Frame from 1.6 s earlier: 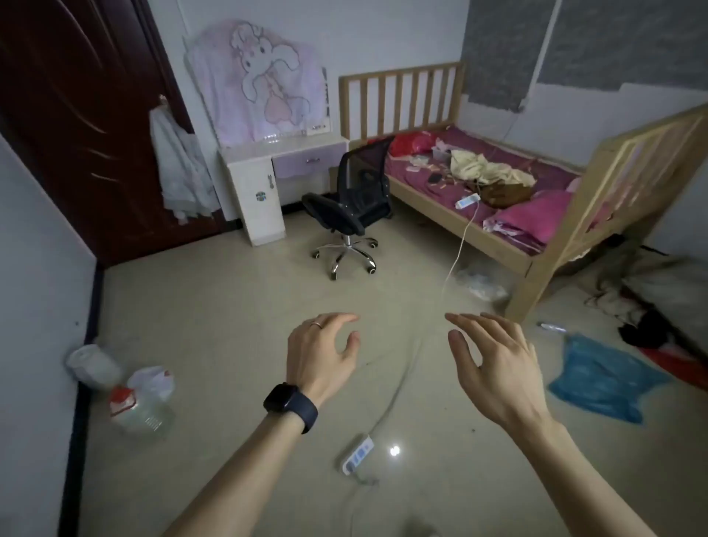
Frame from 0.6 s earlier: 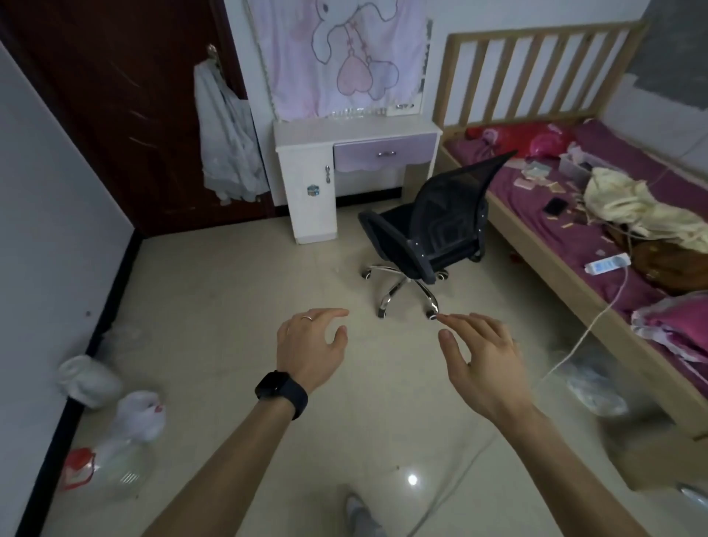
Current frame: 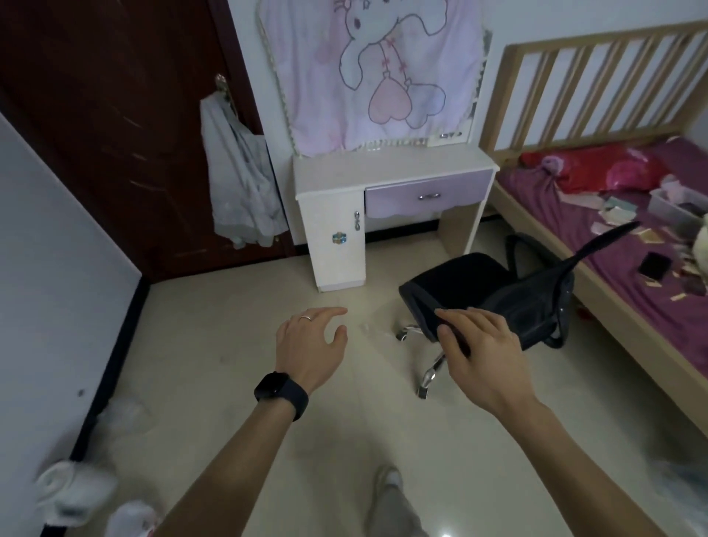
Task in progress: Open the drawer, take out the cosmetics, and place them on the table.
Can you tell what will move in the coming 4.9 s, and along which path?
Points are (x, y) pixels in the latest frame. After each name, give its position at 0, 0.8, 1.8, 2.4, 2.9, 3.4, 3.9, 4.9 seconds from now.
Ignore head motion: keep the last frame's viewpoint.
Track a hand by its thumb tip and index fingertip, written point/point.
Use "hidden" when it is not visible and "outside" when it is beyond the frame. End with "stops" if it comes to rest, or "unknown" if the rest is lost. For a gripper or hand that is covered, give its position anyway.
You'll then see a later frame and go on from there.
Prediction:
drawer with lilac front: (428, 196) (428, 196) (428, 196) (432, 198) (435, 212) (434, 219) (434, 225) (433, 228)
left hand: (341, 327)/(345, 312) (329, 169)/(333, 163) (392, 173)/(396, 168) (391, 177)/(395, 172) (391, 176)/(396, 172) (391, 176)/(395, 172) (391, 177)/(396, 172) (390, 210)/(403, 205)
right hand: (445, 332)/(441, 315) (381, 174)/(381, 172) (416, 180)/(419, 194) (414, 176)/(417, 191) (419, 193)/(421, 204) (413, 200)/(425, 207) (417, 210)/(423, 210) (416, 208)/(424, 214)

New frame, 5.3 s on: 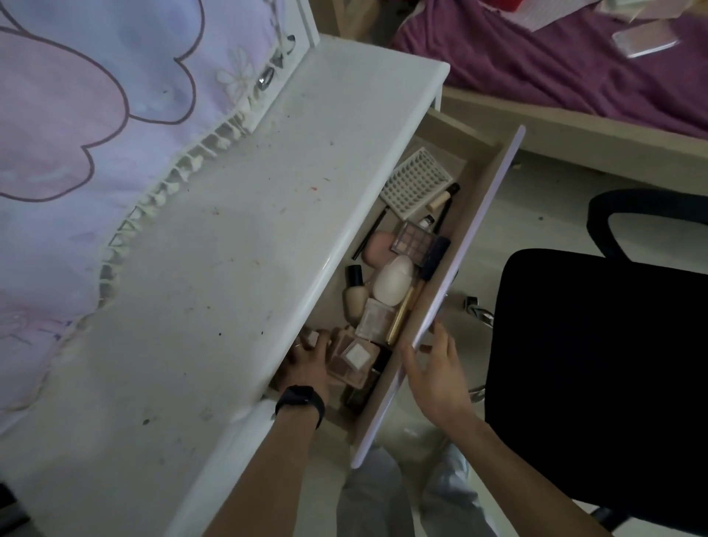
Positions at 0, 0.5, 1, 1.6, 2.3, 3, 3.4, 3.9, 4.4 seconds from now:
grey rectangular compact: (308, 341) (309, 346) (307, 374) (158, 391) (56, 427) (33, 437) stops
small clear square palette: (375, 321) (375, 321) (382, 318) (372, 306) (131, 368) (97, 352) (88, 360) (85, 365) (85, 365)
tan makeup palette: (353, 358) (353, 358) (353, 358) (353, 358) (353, 358) (353, 358) (353, 358) (360, 357) (367, 357)
left hand: (313, 375)/(324, 328) (328, 386)/(335, 340) (336, 389)/(315, 333) (194, 402)/(165, 353) (63, 442)/(50, 396) (66, 427)/(50, 405) (63, 428)/(45, 402) (189, 397)/(180, 363) (380, 371)/(346, 338)
right hand: (403, 342)/(436, 317) (402, 344)/(425, 322) (386, 341)/(366, 315) (358, 326)/(344, 310) (79, 371)/(66, 369) (104, 383)/(77, 371) (95, 388)/(71, 374) (251, 385)/(244, 369) (395, 366)/(398, 361)

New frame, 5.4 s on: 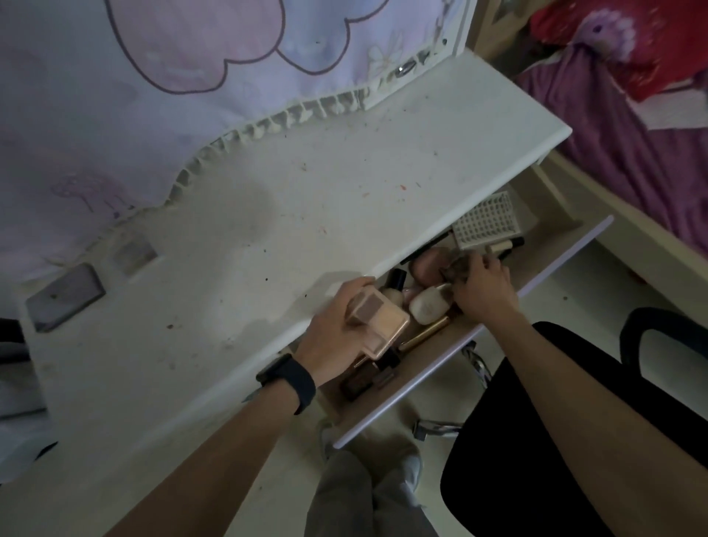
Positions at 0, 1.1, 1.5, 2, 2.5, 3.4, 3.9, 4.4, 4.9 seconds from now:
tan makeup palette: (377, 321) (192, 328) (114, 357) (104, 356) (105, 354) (66, 366) stops
nine-pan eyeshadow palette: (459, 267) (317, 321) (147, 324) (121, 328) (126, 316) (138, 310) stops
peach cosmetic tube: (329, 348) (329, 348) (329, 348) (329, 348) (329, 348) (371, 336) (381, 337) (274, 252) (204, 164)
white oval bottle with shiny cap: (430, 304) (430, 304) (430, 304) (430, 304) (430, 304) (430, 304) (414, 319) (380, 301) (273, 185)
left hand: (370, 327)/(374, 284) (210, 349)/(163, 314) (114, 381)/(68, 343) (95, 372)/(78, 345) (103, 375)/(80, 345) (358, 357)/(358, 319) (376, 348)/(369, 334) (282, 251)/(271, 236) (209, 172)/(200, 157)
right hand: (456, 284)/(469, 257) (322, 308)/(315, 296) (152, 308)/(148, 294) (135, 340)/(125, 321) (138, 331)/(135, 315) (417, 365)/(416, 369) (425, 325)/(415, 296) (367, 311)/(380, 285) (257, 202)/(264, 177)

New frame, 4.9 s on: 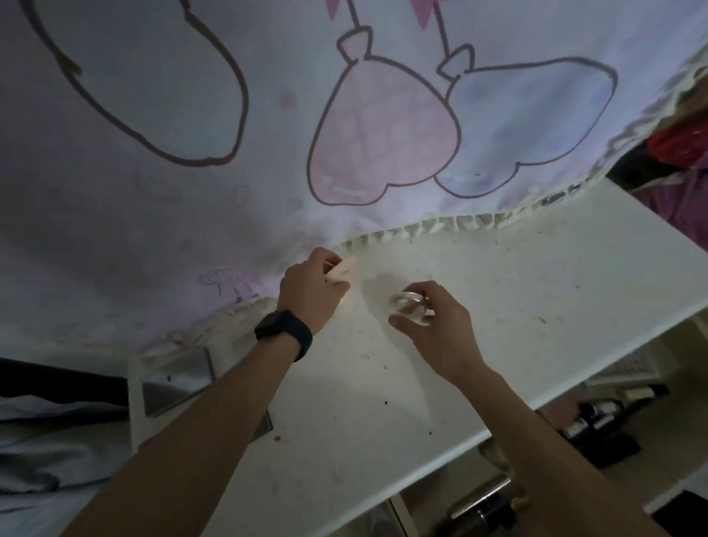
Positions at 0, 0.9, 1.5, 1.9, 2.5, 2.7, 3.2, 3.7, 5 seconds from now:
peach cosmetic tube: (341, 271) (344, 252) (358, 244) stops
white oval bottle with shiny cap: (410, 306) (366, 283) (373, 280) stops
foundation bottle with round black cap: (506, 431) (506, 431) (506, 431) (506, 431) (506, 431) (506, 431) (506, 431) (508, 432) (480, 475)
rounded pink compact: (557, 409) (557, 409) (557, 409) (557, 409) (557, 409) (557, 409) (557, 409) (557, 409) (566, 468)
left hand: (345, 280)/(338, 264) (344, 271)/(339, 265) (361, 262)/(355, 259) (356, 264)/(351, 264) (354, 266)/(351, 260) (342, 277)/(344, 259) (456, 440)/(464, 421) (526, 472)/(489, 431) (507, 516)/(484, 481)
right hand: (392, 321)/(404, 297) (372, 299)/(370, 272) (383, 292)/(377, 271) (352, 305)/(388, 266) (361, 299)/(390, 270) (367, 307)/(397, 265) (531, 503)/(525, 486) outside (564, 480)/(579, 471)

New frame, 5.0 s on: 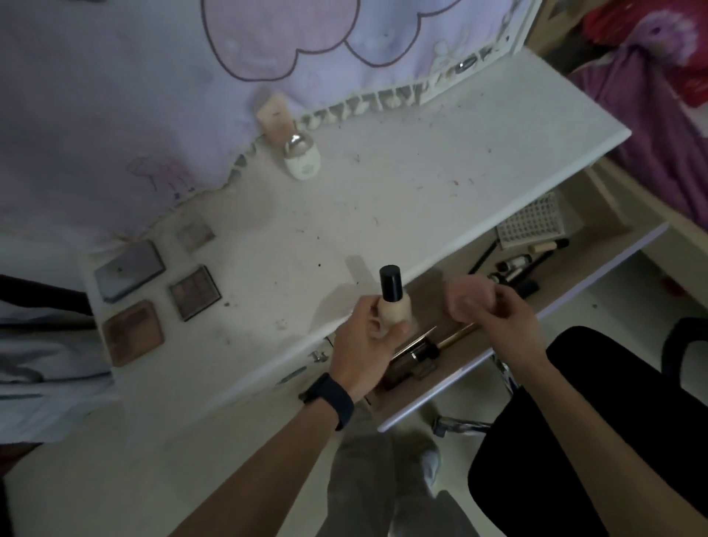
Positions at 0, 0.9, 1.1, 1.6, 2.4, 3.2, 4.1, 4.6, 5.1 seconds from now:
foundation bottle with round black cap: (393, 301) (122, 380) (127, 365) (289, 242) (325, 176) (319, 171) stops
rounded pink compact: (469, 298) (212, 340) (210, 342) stops
square foundation bottle with dark cap: (412, 360) (412, 360) (412, 360) (412, 360) (412, 360) (424, 353) (411, 362) (419, 341) (344, 213)
small pink blush case: (458, 301) (458, 301) (458, 301) (458, 301) (458, 301) (458, 301) (448, 312) (441, 316) (433, 313)
left hand: (409, 322)/(393, 302) (148, 384)/(127, 377) (153, 376)/(132, 362) (270, 274)/(255, 234) (285, 261)/(265, 224) (447, 352)/(416, 345) (406, 373)/(400, 346) (425, 355)/(413, 334) (351, 227)/(333, 207)
right hand: (464, 302)/(476, 295) (225, 369)/(202, 344) (206, 375)/(197, 339) (272, 251)/(289, 257) (320, 202)/(343, 175) (480, 346)/(482, 348) (451, 313)/(460, 285) (435, 329)/(435, 298) (428, 312)/(432, 303)

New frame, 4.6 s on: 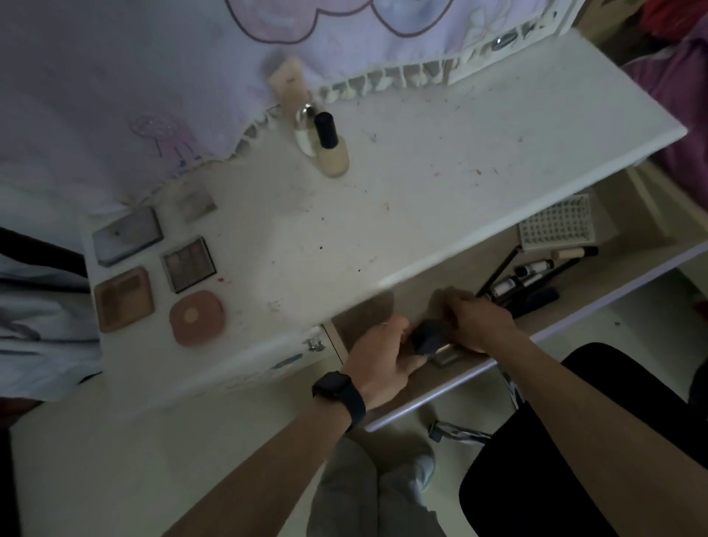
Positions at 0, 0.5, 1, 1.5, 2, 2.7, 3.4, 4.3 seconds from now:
square foundation bottle with dark cap: (420, 340) (352, 193) (358, 181) stops
small pink blush case: (448, 316) (439, 311) (423, 308) (260, 264) (121, 340) (151, 353) (141, 357) (141, 357)
slim gold cosmetic tube: (454, 338) (454, 338) (454, 338) (454, 338) (454, 338) (454, 338) (454, 338) (464, 322)
thin dark makeup pencil: hidden hidden hidden hidden (524, 289) (524, 289) (524, 289) (504, 302)
left hand: (425, 355)/(414, 332) (357, 208)/(339, 185) (366, 209)/(331, 181) (247, 255)/(243, 252) (109, 329)/(109, 326) (157, 345)/(133, 339) (452, 346)/(449, 320) (453, 335)/(449, 331)
right hand: (440, 329)/(444, 296) (434, 309)/(439, 301) (431, 306)/(433, 295) (341, 294)/(351, 272) (344, 307)/(355, 271) (343, 305)/(354, 270) (526, 327)/(521, 332) (513, 305)/(508, 279)

